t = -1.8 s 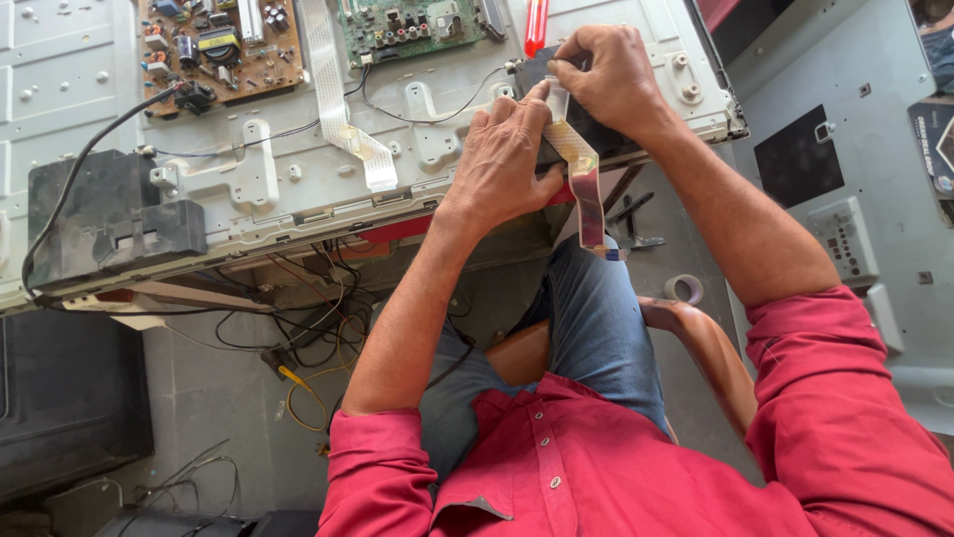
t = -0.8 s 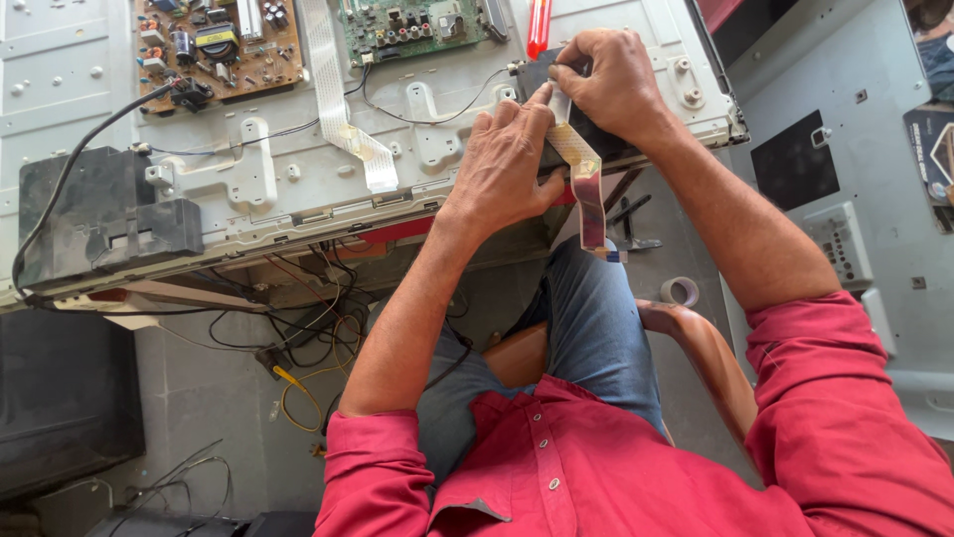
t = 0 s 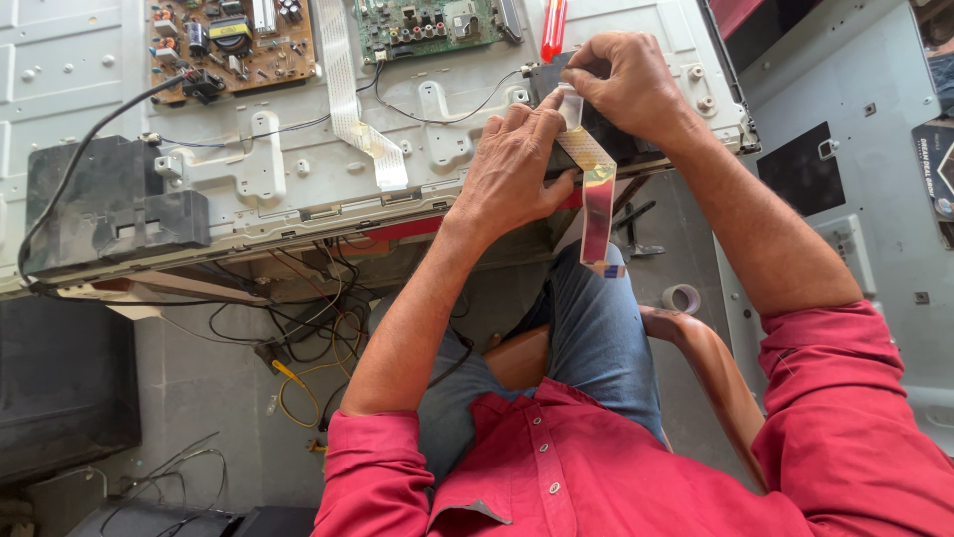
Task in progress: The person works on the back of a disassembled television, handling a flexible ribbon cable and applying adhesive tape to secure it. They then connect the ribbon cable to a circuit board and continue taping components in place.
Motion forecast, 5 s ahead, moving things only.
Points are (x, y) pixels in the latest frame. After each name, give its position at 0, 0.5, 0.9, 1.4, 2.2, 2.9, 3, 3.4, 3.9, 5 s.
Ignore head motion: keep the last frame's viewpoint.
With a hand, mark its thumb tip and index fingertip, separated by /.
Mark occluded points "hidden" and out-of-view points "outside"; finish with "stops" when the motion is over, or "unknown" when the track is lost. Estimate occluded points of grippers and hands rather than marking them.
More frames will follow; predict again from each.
small metal razor blade: hidden hidden hidden hidden hidden hidden hidden (608, 47) (611, 66) (643, 74)
left hand: (571, 180)/(557, 107) (564, 176)/(551, 103) (561, 178)/(546, 91) (561, 180)/(547, 94) (563, 179)/(552, 104) (562, 180)/(550, 110) (562, 181)/(550, 102) (570, 175)/(550, 90) (574, 171)/(555, 101) (577, 176)/(558, 105)
right hand: (569, 72)/(573, 64) (564, 71)/(567, 64) (562, 73)/(568, 68) (561, 76)/(566, 69) (562, 74)/(567, 69) (567, 71)/(569, 65) (578, 57)/(579, 54) (600, 53)/(609, 32) (624, 73)/(609, 51) (643, 53)/(645, 58)

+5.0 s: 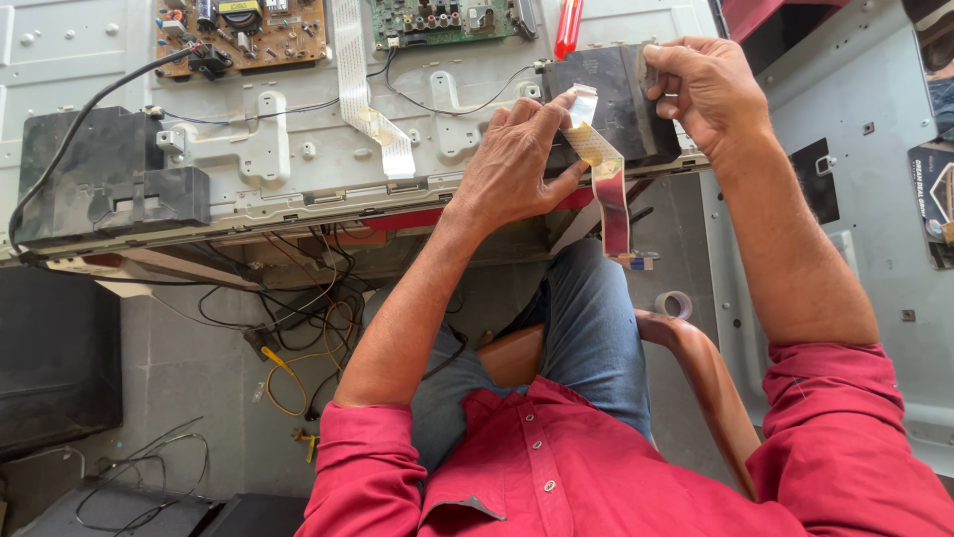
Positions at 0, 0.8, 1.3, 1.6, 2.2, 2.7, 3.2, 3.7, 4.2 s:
folded flat ribbon cable with blue tip: (607, 167) (609, 167) (616, 168) (618, 167) (625, 166) (631, 167) (629, 163) stops
left hand: (580, 172)/(565, 99) (584, 169)/(570, 90) (591, 172)/(577, 91) (590, 171)/(577, 87) (599, 172)/(584, 87) (602, 172)/(586, 89) (603, 169)/(587, 83) stops
right hand: (652, 53)/(654, 58) (612, 70)/(617, 66) (606, 72)/(610, 66) (595, 75)/(601, 68) (601, 74)/(609, 68) (603, 71)/(610, 66) (605, 68)/(611, 61) (601, 66)/(605, 61) (597, 64)/(602, 58)

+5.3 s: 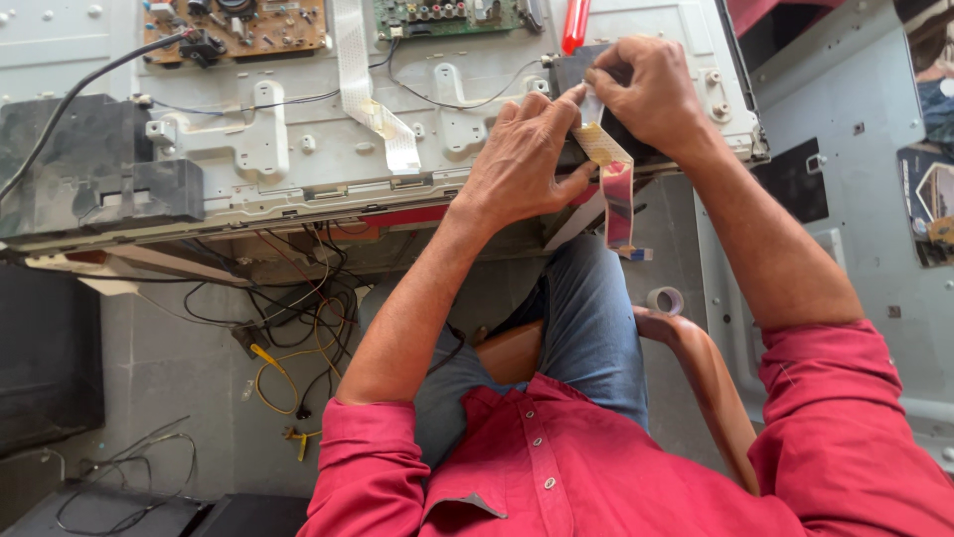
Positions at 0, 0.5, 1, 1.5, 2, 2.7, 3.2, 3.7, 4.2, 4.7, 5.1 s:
folded flat ribbon cable with blue tip: (616, 166) (614, 166) (614, 165) (615, 164) (611, 166) (608, 169) (608, 169) (605, 169) (604, 167) (596, 163) (590, 165)
left hand: (590, 171)/(576, 89) (589, 172)/(576, 89) (588, 171)/(574, 87) (588, 169)/(574, 86) (584, 171)/(571, 90) (584, 173)/(572, 92) (583, 173)/(571, 91) (580, 175)/(569, 95) (582, 176)/(566, 94) (577, 171)/(559, 104) (571, 170)/(554, 108)
right hand: (593, 72)/(597, 67) (589, 71)/(596, 65) (592, 70)/(595, 66) (593, 72)/(599, 69) (587, 74)/(593, 70) (585, 76)/(592, 70) (584, 76)/(590, 70) (582, 75)/(588, 69) (615, 46)/(617, 52) (594, 83)/(598, 80) (573, 89)/(576, 83)

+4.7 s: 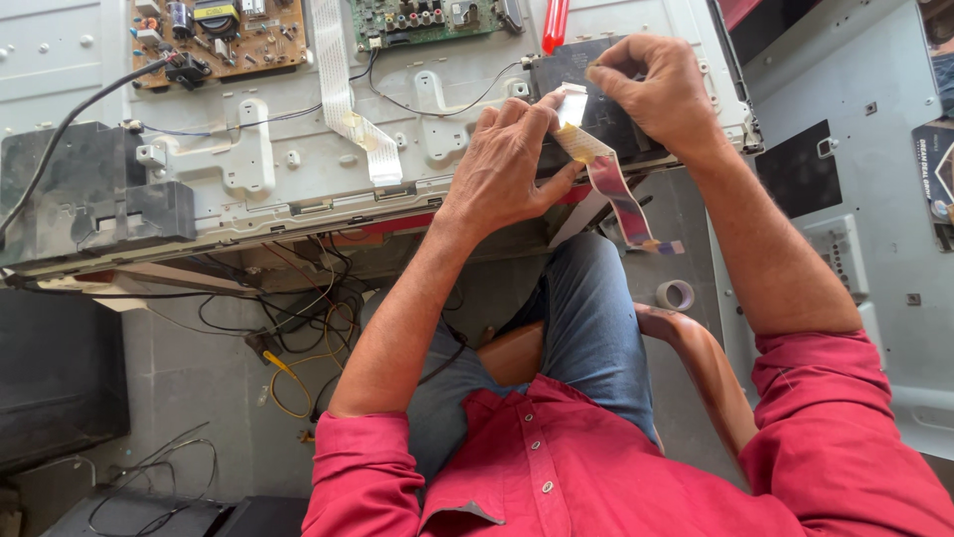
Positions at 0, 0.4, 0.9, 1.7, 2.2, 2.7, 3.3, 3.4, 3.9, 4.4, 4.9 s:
right hand: (594, 70)/(598, 67) (571, 78)/(575, 71) (574, 79)/(578, 72) (578, 75)/(586, 70) (576, 75)/(583, 72) (577, 76)/(583, 72) (591, 73)/(599, 68) (597, 71)/(603, 67) (584, 79)/(590, 74) (589, 81)/(596, 77) (597, 77)/(602, 77)

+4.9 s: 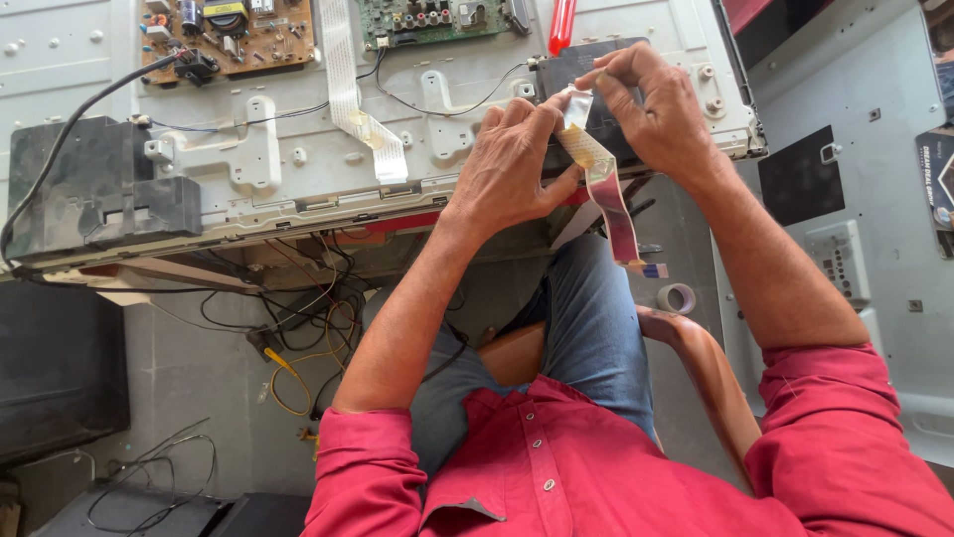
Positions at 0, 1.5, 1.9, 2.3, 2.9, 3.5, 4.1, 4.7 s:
folded flat ribbon cable with blue tip: (599, 169) (571, 204) (519, 327) (511, 361) (498, 371) (495, 383) (493, 394) (493, 407)
small metal razor blade: hidden (680, 109) (579, 259) hidden hidden hidden hidden hidden
left hand: (579, 174)/(561, 98) (551, 175)/(541, 154) (510, 294)/(501, 300) (506, 335)/(495, 335) (497, 325)/(497, 307) (499, 335)/(503, 313) (497, 344)/(507, 320) (502, 356)/(511, 334)
right hand: (602, 78)/(606, 77) (667, 121)/(662, 106) (579, 242)/(561, 245) (537, 282)/(534, 293) (545, 269)/(533, 284) (541, 276)/(530, 294) (533, 294)/(531, 308) (530, 316)/(527, 325)

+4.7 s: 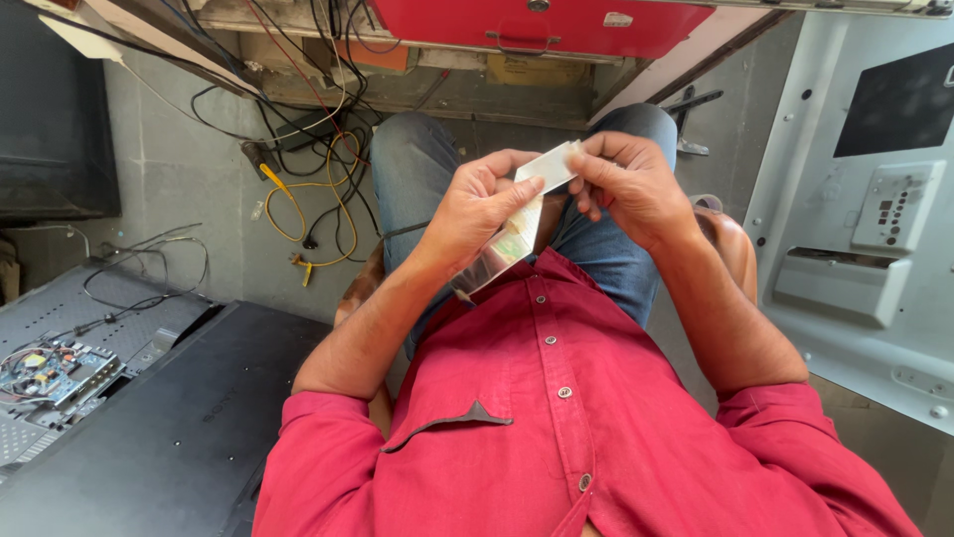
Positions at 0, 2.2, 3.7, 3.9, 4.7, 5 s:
folded flat ribbon cable with blue tip: (511, 242) outside outside outside outside outside
right hand: (584, 145)/(576, 158) outside outside outside outside outside

